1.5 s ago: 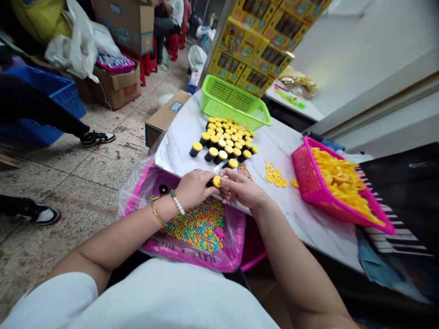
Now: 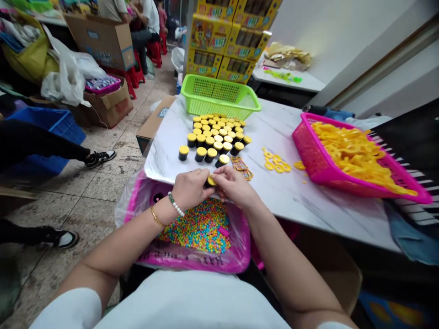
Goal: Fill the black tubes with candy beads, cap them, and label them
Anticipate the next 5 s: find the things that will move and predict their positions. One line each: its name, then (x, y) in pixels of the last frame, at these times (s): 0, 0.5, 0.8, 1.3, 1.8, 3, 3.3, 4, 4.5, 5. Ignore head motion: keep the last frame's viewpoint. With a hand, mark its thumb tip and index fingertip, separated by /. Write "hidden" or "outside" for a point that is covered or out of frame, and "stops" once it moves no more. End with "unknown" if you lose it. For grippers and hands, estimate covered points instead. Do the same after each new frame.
black tube: (208, 184) (209, 169) stops
black tube: hidden hidden (161, 195) hidden hidden (191, 226) (192, 224) (193, 226) (206, 178) (204, 175)
yellow flip cap: (212, 180) (212, 164) stops
left hand: (213, 186)/(206, 181) (209, 174)/(195, 176) (158, 201)/(158, 197) (190, 220)/(191, 215) (199, 227)/(197, 227) (193, 229)/(195, 226) (191, 228)/(200, 222) (192, 232)/(200, 224) (206, 184)/(209, 173) (209, 183)/(207, 172)
right hand: (208, 174)/(214, 175) (228, 190)/(228, 188) (224, 225)/(222, 224) (217, 221)/(214, 219) (220, 220)/(216, 221) (240, 222)/(238, 220) (239, 224)/(236, 222) (239, 223)/(235, 220) (274, 171)/(272, 173) (271, 163)/(270, 164)

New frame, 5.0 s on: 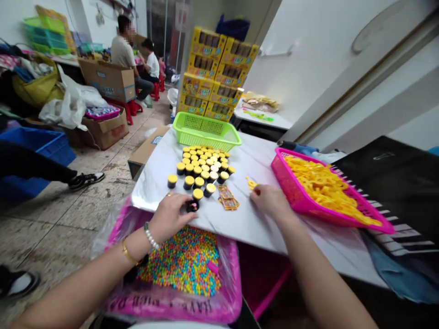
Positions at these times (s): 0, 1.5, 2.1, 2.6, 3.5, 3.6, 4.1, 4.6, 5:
black tube: (191, 206) (202, 220) (207, 225) (204, 227) (203, 223) (202, 222) (202, 224) (181, 203) (182, 194)
yellow flip cap: (253, 186) (208, 218) (209, 218) (207, 223) (207, 222) (207, 221) (207, 222) (186, 199) (184, 190)
left hand: (195, 215)/(193, 203) (206, 225)/(205, 220) (210, 215)/(213, 224) (207, 211)/(209, 228) (211, 227)/(210, 222) (211, 229)/(209, 223) (212, 230)/(210, 221) (187, 206)/(186, 197) (169, 214)/(169, 210)
right hand: (254, 194)/(254, 196) (206, 209)/(215, 216) (208, 210)/(216, 217) (203, 219)/(206, 218) (212, 211)/(212, 215) (207, 218)/(210, 216) (204, 221)/(211, 217) (241, 197)/(245, 201) (258, 206)/(266, 202)

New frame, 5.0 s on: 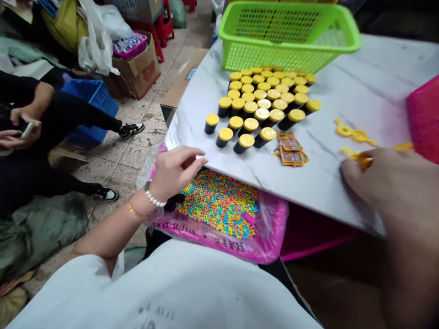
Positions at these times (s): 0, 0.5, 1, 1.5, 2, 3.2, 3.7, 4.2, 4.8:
black tube: hidden (209, 182) (202, 197) (209, 209) (216, 202) (235, 191) (235, 166) stops
yellow flip cap: (359, 158) (339, 166) (336, 182) (331, 201) (319, 199) (306, 194) (243, 165) (239, 164) (239, 166)
left hand: (206, 161)/(205, 157) (209, 184)/(209, 175) (198, 201)/(208, 203) (207, 212)/(213, 210) (216, 201)/(223, 197) (232, 197)/(240, 186) (237, 172)/(242, 162) (239, 168)/(241, 169) (237, 151)/(245, 168)
right hand: (342, 161)/(361, 156) (337, 163)/(342, 156) unknown

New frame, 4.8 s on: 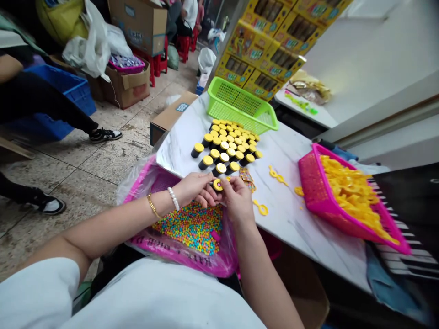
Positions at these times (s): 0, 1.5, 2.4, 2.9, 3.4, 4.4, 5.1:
black tube: (213, 185) (182, 155) (204, 148) stops
black tube: hidden hidden hidden (153, 210) (170, 210) (179, 211) (197, 218)
yellow flip cap: (218, 185) (188, 151) (208, 142) stops
left hand: (216, 174)/(221, 188) (192, 166)/(187, 152) (177, 178)/(174, 171) (156, 217)/(159, 209) (173, 211)/(174, 207) (177, 211)/(180, 210) (195, 226)/(205, 218)
right hand: (222, 176)/(225, 183) (225, 178)/(236, 173) (277, 174)/(281, 169) (277, 186)/(275, 180) (282, 185)/(284, 182) (259, 211)/(266, 200) (266, 214)/(268, 211)

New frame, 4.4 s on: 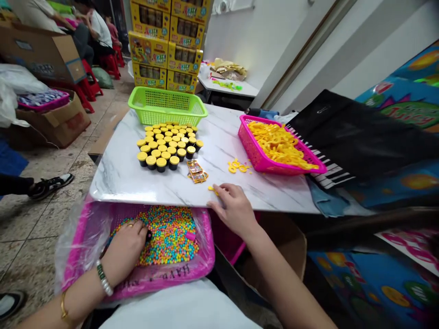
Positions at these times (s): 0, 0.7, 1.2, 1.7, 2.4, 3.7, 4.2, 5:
black tube: (147, 235) (158, 236) (163, 189) (161, 189) (160, 191) (160, 186) (162, 194) (159, 197)
yellow flip cap: (214, 189) (216, 202) (166, 189) (167, 186) (165, 186) (164, 183) (168, 190) (164, 192)
left hand: (144, 236)/(149, 232) (157, 245)/(166, 231) (167, 192)/(168, 186) (165, 194)/(167, 190) (168, 192)/(167, 180) (170, 193)/(162, 189) (165, 195)/(164, 193) (164, 195)/(165, 186)
right hand: (213, 198)/(217, 185) (216, 200)/(217, 196) (163, 186)/(168, 186) (159, 181)/(167, 181) (159, 181)/(167, 182) (154, 189)/(165, 186) (160, 194)/(166, 191) (178, 195)/(174, 187)

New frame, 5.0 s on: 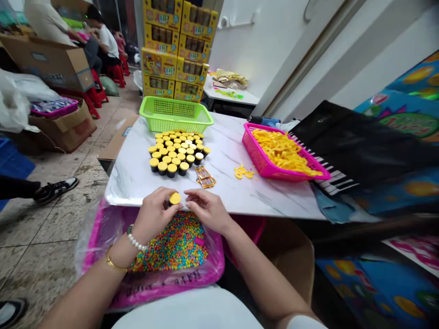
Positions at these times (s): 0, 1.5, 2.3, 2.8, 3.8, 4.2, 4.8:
black tube: (170, 202) (158, 182) stops
black tube: hidden hidden hidden (171, 243) (179, 205) (183, 212) (175, 195)
yellow flip cap: (175, 197) (158, 176) stops
yellow flip cap: hidden (235, 196) (220, 206) (215, 211) (196, 190) (197, 190) (180, 193)
left hand: (175, 200)/(176, 192) (144, 253)/(140, 247) (160, 256)/(161, 257) (170, 249)/(175, 237) (175, 208)/(179, 199) (179, 214)/(184, 206) (177, 202)/(183, 192)
right hand: (190, 200)/(186, 193) (229, 190)/(232, 189) (216, 201)/(221, 200) (211, 209)/(214, 206) (196, 184)/(202, 187) (198, 185)/(204, 187) (178, 187)/(185, 189)

